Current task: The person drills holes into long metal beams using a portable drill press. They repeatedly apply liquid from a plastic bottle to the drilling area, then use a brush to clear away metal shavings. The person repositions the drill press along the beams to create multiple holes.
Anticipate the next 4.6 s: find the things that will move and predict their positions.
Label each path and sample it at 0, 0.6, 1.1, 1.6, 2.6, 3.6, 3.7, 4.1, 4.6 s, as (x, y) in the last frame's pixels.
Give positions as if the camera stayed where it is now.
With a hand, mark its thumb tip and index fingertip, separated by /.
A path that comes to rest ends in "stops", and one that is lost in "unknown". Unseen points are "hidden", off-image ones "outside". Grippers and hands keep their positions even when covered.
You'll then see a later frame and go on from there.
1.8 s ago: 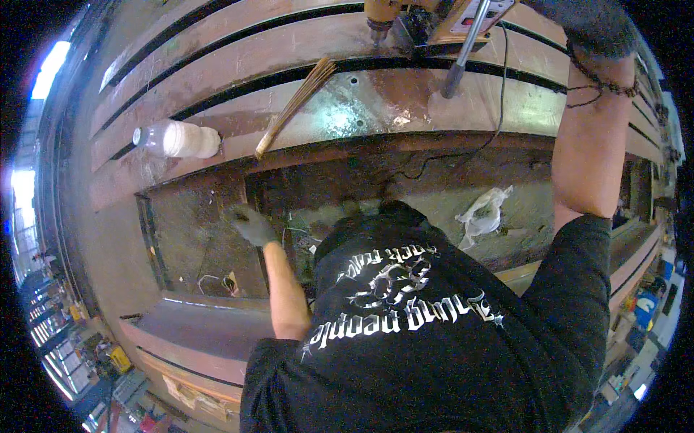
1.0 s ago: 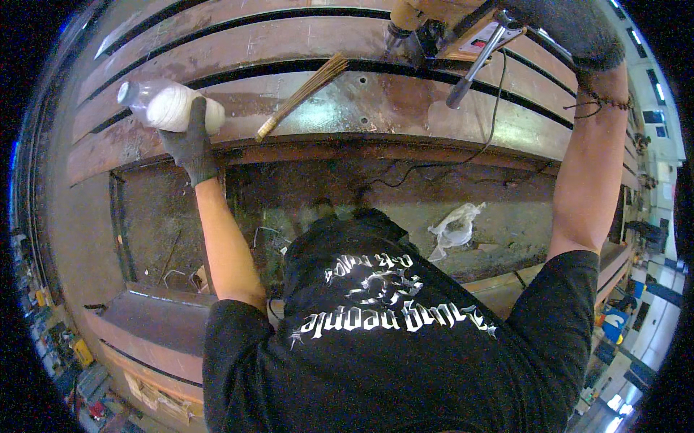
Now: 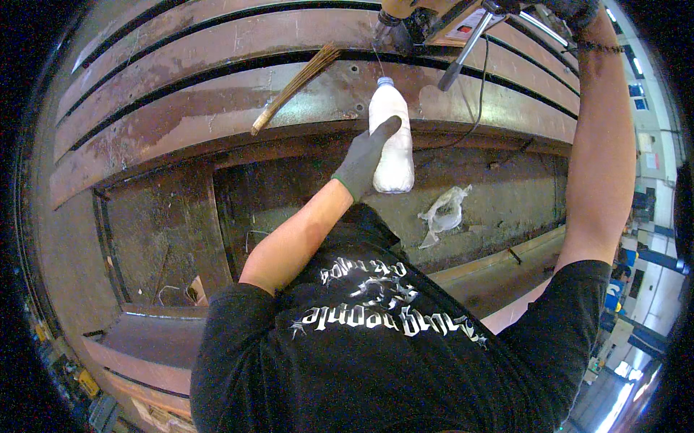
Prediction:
yellow portable drill press with feed handle: (438, 19) (461, 34) (460, 38) (448, 27) stops

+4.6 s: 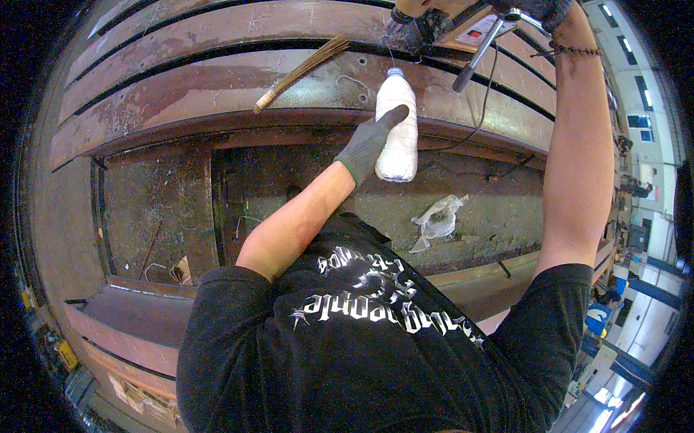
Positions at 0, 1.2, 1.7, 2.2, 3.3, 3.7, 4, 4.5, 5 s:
plastic bottle of white liquid: (396, 127) (378, 128) (381, 128) (386, 130) (390, 127) stops
yellow portable drill press with feed handle: (450, 24) outside outside (455, 27) (455, 27) (458, 25) (463, 26) stops
left hand: (403, 111)/(402, 123) (381, 103)/(385, 114) (383, 104)/(391, 118) (388, 109)/(395, 120) (395, 108)/(395, 123) stops

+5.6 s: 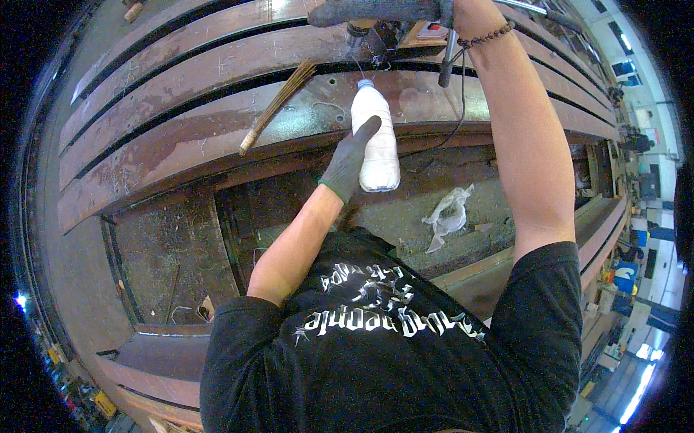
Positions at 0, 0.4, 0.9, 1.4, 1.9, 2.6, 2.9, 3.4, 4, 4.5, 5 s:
yellow portable drill press with feed handle: (409, 29) (401, 30) (405, 31) (402, 32) (402, 33) (400, 35) (400, 36) (401, 38) stops
right hand: (318, 16)/(353, 6) (309, 20)/(344, 5) (310, 22)/(347, 8) (307, 25)/(343, 7) (305, 27)/(342, 9) (306, 30)/(345, 15) (308, 32)/(346, 16) (310, 32)/(346, 16) (307, 34)/(340, 16) (305, 39)/(338, 18) (308, 39)/(337, 21)

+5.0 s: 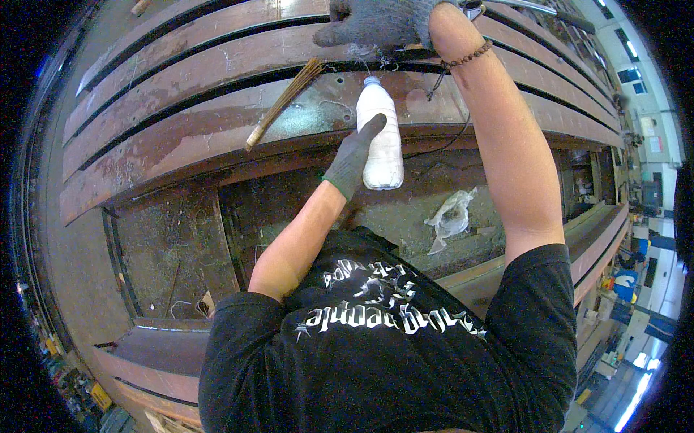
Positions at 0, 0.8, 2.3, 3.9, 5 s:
plastic bottle of white liquid: (380, 134) (379, 135) (378, 134) (378, 138) (184, 120)
yellow portable drill press with feed handle: (414, 42) (415, 43) (448, 18) (442, 18) hidden
left hand: (379, 117)/(385, 127) (380, 121)/(385, 127) (379, 120)/(384, 126) (378, 122)/(384, 131) (190, 113)/(179, 108)
right hand: (325, 34)/(354, 19) (324, 36)/(357, 24) (324, 39)/(352, 26) (320, 45)/(351, 33) unknown

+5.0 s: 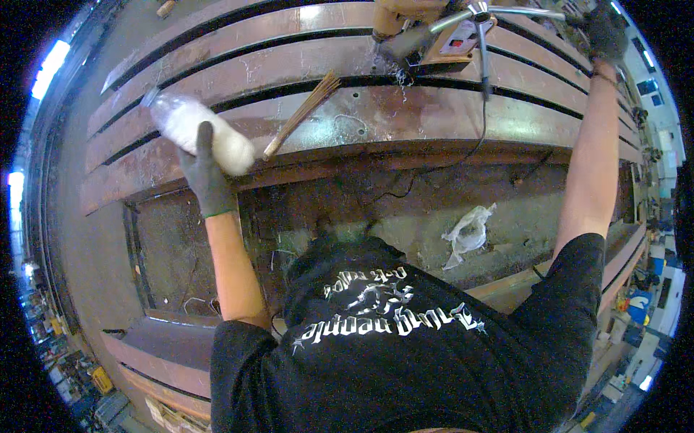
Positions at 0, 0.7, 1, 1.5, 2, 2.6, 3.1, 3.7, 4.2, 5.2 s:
brown stick brush: (301, 114) (301, 114) (301, 114) (298, 84) (340, 70) (327, 58) (374, 112) (345, 69) (341, 50) (334, 91)
left hand: (209, 124)/(200, 118) (207, 126)/(179, 127) (208, 155)/(186, 163) (282, 111)/(275, 110) (350, 94)/(344, 89) (318, 70)/(314, 68) (359, 128)/(357, 119) (327, 77)/(330, 63) (326, 62)/(327, 55) (343, 119)/(341, 107)

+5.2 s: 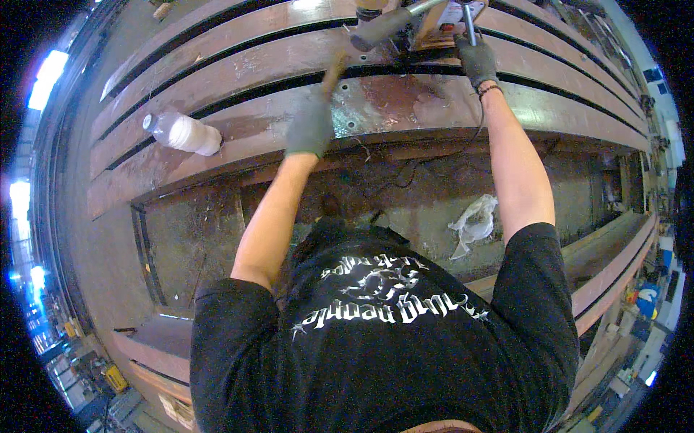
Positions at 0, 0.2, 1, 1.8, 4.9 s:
brown stick brush: (330, 83) (447, 176) (323, 100) (318, 83) (318, 83)
yellow portable drill press with feed handle: (419, 19) (419, 19) (416, 18) outside (428, 8)
left hand: (340, 112)/(339, 99) (412, 180)/(419, 164) (301, 84)/(289, 75) outside outside
right hand: (455, 33)/(463, 38) (454, 34)/(462, 39) (480, 39)/(486, 41) (547, 24)/(552, 24) (527, 29)/(547, 44)

